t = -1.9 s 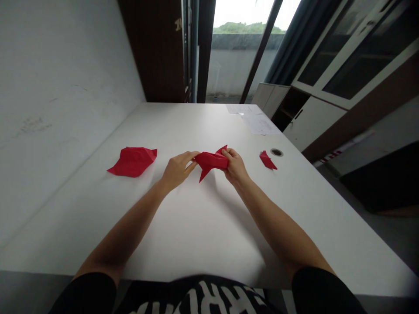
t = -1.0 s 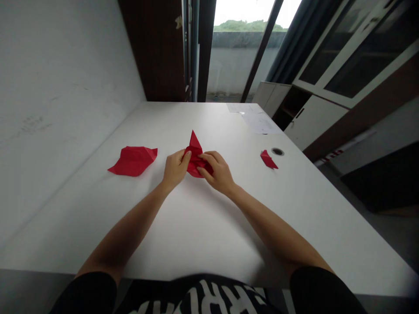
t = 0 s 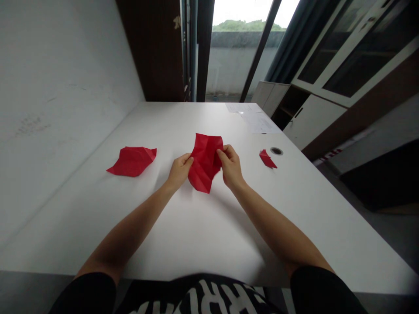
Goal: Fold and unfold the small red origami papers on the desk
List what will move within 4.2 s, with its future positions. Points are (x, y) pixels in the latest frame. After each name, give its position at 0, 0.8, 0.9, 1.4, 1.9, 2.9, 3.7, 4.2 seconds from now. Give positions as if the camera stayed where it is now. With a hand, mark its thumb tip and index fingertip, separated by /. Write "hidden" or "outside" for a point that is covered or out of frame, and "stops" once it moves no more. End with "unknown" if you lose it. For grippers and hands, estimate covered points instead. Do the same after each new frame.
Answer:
creased red origami paper: (206, 161) (199, 155) (200, 153) (200, 157) (164, 157) (129, 158) stops
small folded red origami paper: (267, 160) (267, 160) (267, 160) (267, 160) (267, 160) (267, 160) (204, 161) (198, 167)
left hand: (195, 157)/(198, 159) (184, 150)/(185, 156) (183, 149)/(184, 155) (179, 148)/(181, 155) unknown
right hand: (217, 150)/(219, 154) (216, 153)/(218, 154) (223, 150)/(224, 154) (221, 148)/(221, 151) (219, 155)/(219, 162) (263, 165)/(273, 157) (204, 166)/(202, 164) (204, 168)/(199, 163)

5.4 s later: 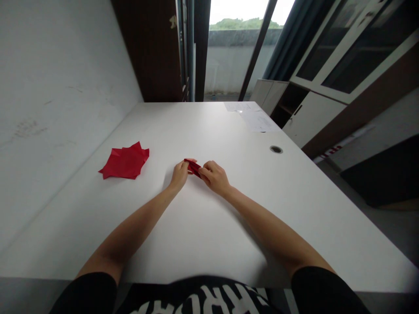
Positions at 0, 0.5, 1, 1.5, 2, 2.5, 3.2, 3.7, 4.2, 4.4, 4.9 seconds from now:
left hand: (189, 161)/(196, 162) (190, 158)/(196, 163) (193, 161)/(194, 160) (196, 162)/(196, 161) (196, 162)/(194, 162) (196, 164)/(195, 164) (197, 164)/(196, 165) (197, 162)/(199, 159) (197, 164)/(200, 159) (196, 166)/(200, 157) (191, 160)/(199, 161)
right hand: (201, 173)/(199, 174) (208, 164)/(207, 166) (212, 160)/(211, 163) (211, 160)/(212, 164) (200, 169)/(202, 170) (198, 171)/(200, 173) (197, 173)/(198, 173) (202, 165)/(200, 168) (204, 162)/(205, 167) (204, 161)/(205, 167) (201, 165)/(202, 170)

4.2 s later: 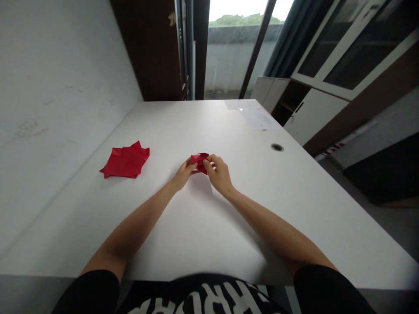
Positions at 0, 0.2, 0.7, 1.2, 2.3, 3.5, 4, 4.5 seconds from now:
small folded red origami paper: (200, 163) (199, 166) (197, 170) (203, 164) (210, 160) stops
left hand: (198, 162)/(201, 157) (197, 165)/(200, 155) (192, 159)/(200, 160) (191, 158)/(196, 156) (193, 165)/(194, 158) (202, 165)/(193, 158) (210, 173)/(200, 156) (199, 172)/(196, 158)
right hand: (205, 161)/(206, 166) (205, 160)/(206, 166) (202, 163)/(203, 169) (216, 153)/(216, 160) (228, 149)/(227, 156) (222, 155)/(221, 161) (226, 154)/(224, 159) (227, 152)/(226, 158)

